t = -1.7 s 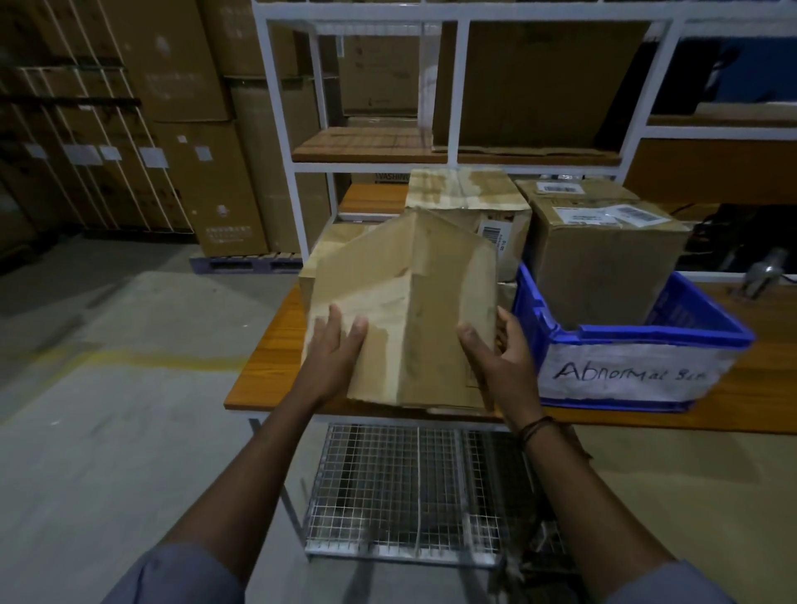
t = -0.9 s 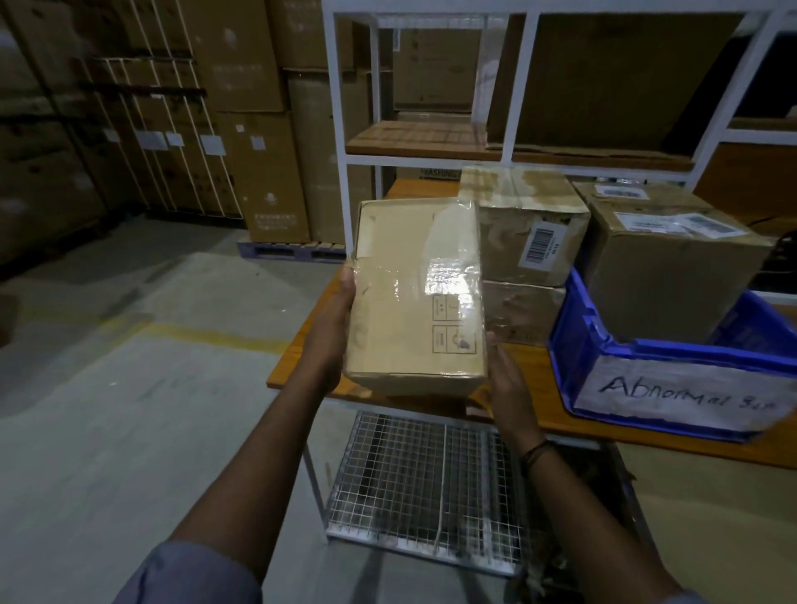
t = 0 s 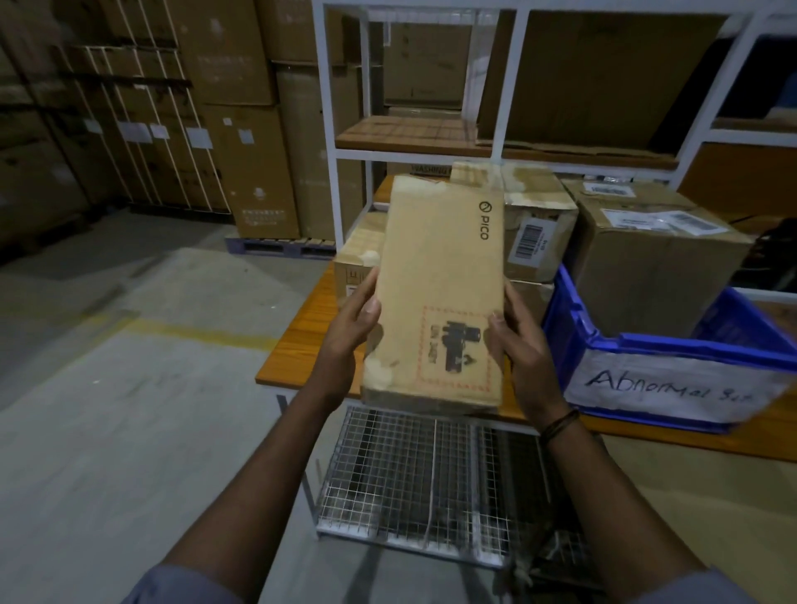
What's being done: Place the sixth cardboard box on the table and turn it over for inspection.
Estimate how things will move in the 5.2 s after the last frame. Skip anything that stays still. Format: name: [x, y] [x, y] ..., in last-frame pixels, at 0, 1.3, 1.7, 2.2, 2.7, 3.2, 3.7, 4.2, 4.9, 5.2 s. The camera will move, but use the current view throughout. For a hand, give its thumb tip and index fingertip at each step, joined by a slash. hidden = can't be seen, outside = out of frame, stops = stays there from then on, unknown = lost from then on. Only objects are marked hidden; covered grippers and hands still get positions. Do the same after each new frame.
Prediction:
taped PICO cardboard box: [438, 296] [443, 359] [448, 359] [452, 368] [438, 378] [448, 386] [436, 355] stops
left hand: [389, 297]/[382, 273] [396, 319]/[374, 301] [405, 354]/[385, 329] [406, 381]/[395, 361] [427, 355]/[402, 307] [422, 363]/[388, 319] [415, 341]/[383, 309] [411, 335]/[399, 305] stops
right hand: [486, 313]/[498, 281] [522, 318]/[524, 351] [495, 364]/[509, 341] [456, 348]/[491, 333] [451, 355]/[468, 321] [396, 412]/[435, 349] [441, 361]/[452, 333] [420, 336]/[430, 313] [429, 337]/[439, 315] [437, 336]/[453, 311]

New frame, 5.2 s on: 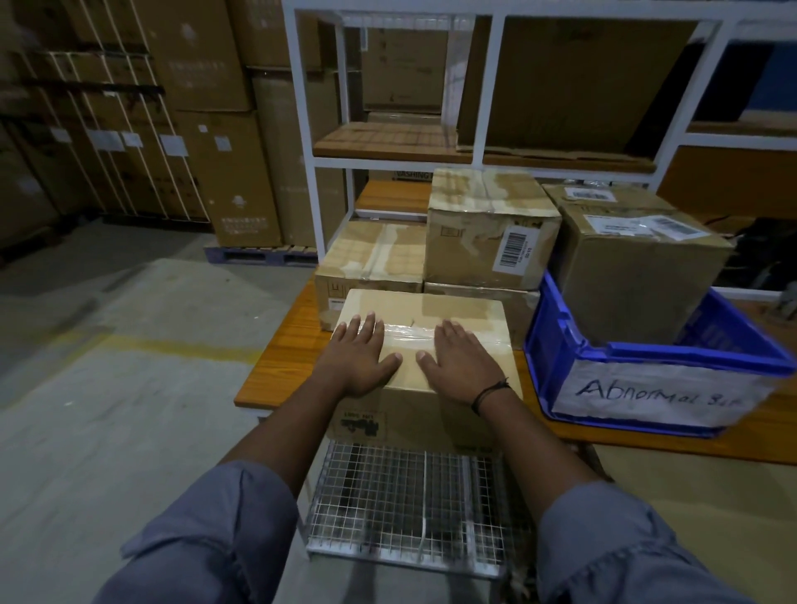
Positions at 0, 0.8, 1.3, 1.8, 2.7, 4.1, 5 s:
taped PICO cardboard box: [421, 364] [418, 364] [423, 364] [421, 367] [424, 372] [415, 348] [422, 349]
left hand: [395, 352]/[378, 318] [394, 351]/[377, 317] [396, 350]/[379, 316] [396, 352]/[376, 318] [378, 344]/[343, 324] [404, 293]/[383, 264] [406, 294]/[385, 265]
right hand: [422, 350]/[437, 323] [435, 346]/[450, 321] [444, 346]/[462, 320] [443, 353]/[459, 323] [460, 371]/[490, 344] [420, 301]/[442, 277] [444, 302]/[461, 280]

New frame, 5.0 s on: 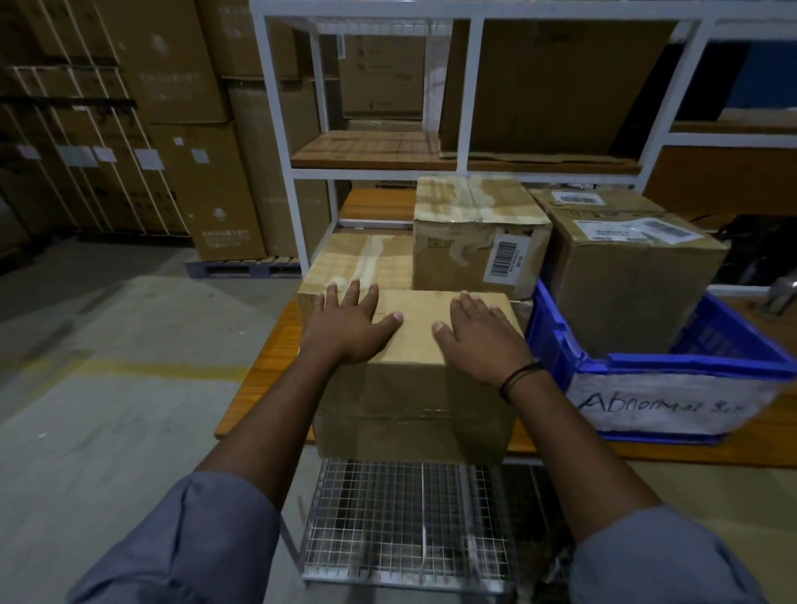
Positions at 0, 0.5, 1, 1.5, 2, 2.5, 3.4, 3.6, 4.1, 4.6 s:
left hand: [396, 314]/[373, 282] [380, 305]/[362, 299] [322, 364]/[312, 366] [370, 363]/[329, 326] [384, 368]/[365, 327] [382, 366]/[362, 324] [380, 373]/[363, 332] [383, 370]/[366, 332] [388, 363]/[371, 328] [375, 365]/[360, 343]
right hand: [438, 322]/[454, 296] [451, 323]/[468, 299] [540, 338]/[512, 345] [467, 357]/[503, 321] [394, 367]/[424, 326] [411, 371]/[438, 328] [419, 380]/[439, 339] [425, 373]/[456, 334] [437, 364]/[474, 336] [450, 365]/[485, 341]

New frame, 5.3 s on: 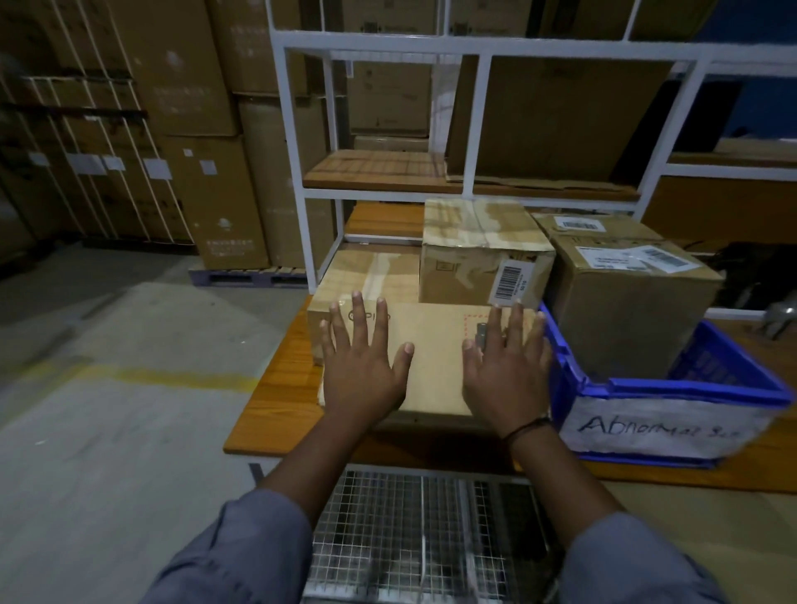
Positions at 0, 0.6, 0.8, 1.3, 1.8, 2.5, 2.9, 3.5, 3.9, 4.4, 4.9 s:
taped PICO cardboard box: [432, 369] [428, 362] [431, 362] [414, 363] [419, 342] [411, 350] [412, 349] [414, 354] [365, 354] [415, 377] [420, 366]
left hand: [407, 342]/[376, 298] [404, 338]/[375, 296] [405, 339]/[376, 296] [363, 336]/[341, 294] [360, 288]/[366, 289] [397, 307]/[377, 264] [396, 304]/[376, 262] [375, 310]/[359, 265] [297, 321]/[281, 276] [346, 331]/[330, 316] [387, 347]/[362, 304]
right hand: [469, 342]/[498, 308] [426, 358]/[459, 316] [437, 360]/[473, 317] [513, 329]/[510, 325] [479, 314]/[508, 291] [402, 318]/[416, 284] [422, 321]/[434, 282] [464, 312]/[472, 275] [447, 346]/[455, 349] [486, 356]/[513, 331] [396, 370]/[413, 328]

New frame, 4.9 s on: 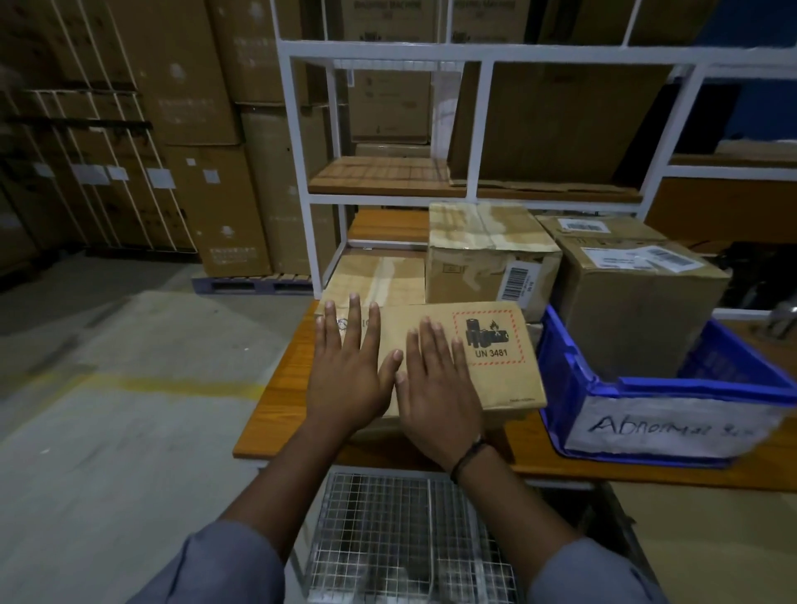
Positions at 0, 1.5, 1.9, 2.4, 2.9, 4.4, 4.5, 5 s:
taped PICO cardboard box: [427, 367] [407, 357] [403, 342] [428, 346] [421, 350] [408, 392] [423, 408] [430, 405]
left hand: [394, 349]/[368, 307] [350, 341]/[330, 296] [346, 324]/[313, 303] [407, 317]/[387, 276] [399, 321]/[381, 279] [335, 381]/[347, 386] [354, 394]/[356, 392] [392, 386]/[375, 354]
right hand: [403, 371]/[419, 330] [528, 329]/[518, 336] [494, 339]/[509, 332] [460, 339]/[483, 302] [410, 341]/[424, 300] [475, 366]/[492, 337] [479, 373]/[481, 357] [400, 386]/[413, 359]

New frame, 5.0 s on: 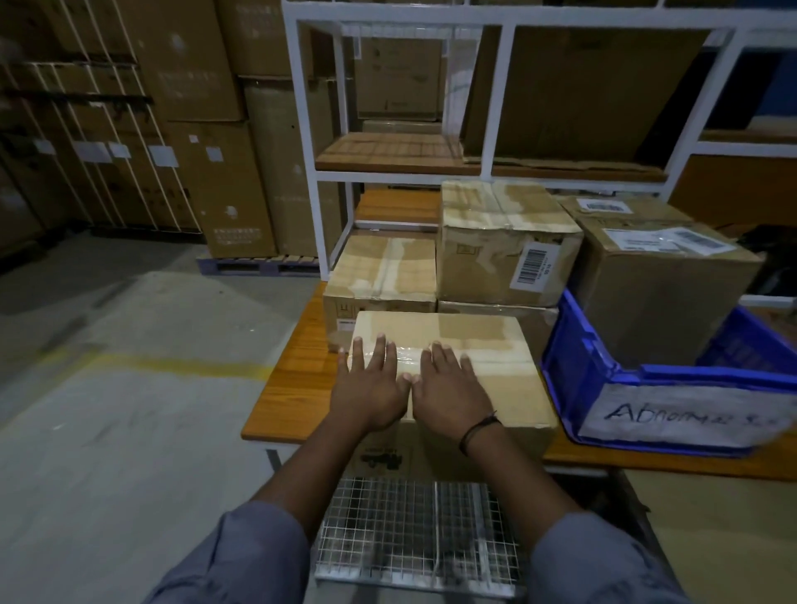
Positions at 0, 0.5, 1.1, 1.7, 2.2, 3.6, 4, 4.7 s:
taped PICO cardboard box: [446, 392] [445, 393] [446, 393] [444, 396] [443, 392] [410, 411] [387, 313] [373, 258]
left hand: [407, 372]/[389, 339] [407, 373]/[390, 341] [409, 373]/[392, 340] [407, 375]/[390, 343] [407, 373]/[390, 340] [416, 432]/[321, 370] [376, 361]/[330, 307] [342, 276]/[330, 256]
right hand: [415, 373]/[428, 345] [426, 376]/[439, 346] [439, 378]/[452, 348] [454, 379]/[466, 352] [474, 373]/[484, 347] [469, 403]/[468, 377] [425, 350]/[445, 298] [386, 280]/[418, 265]

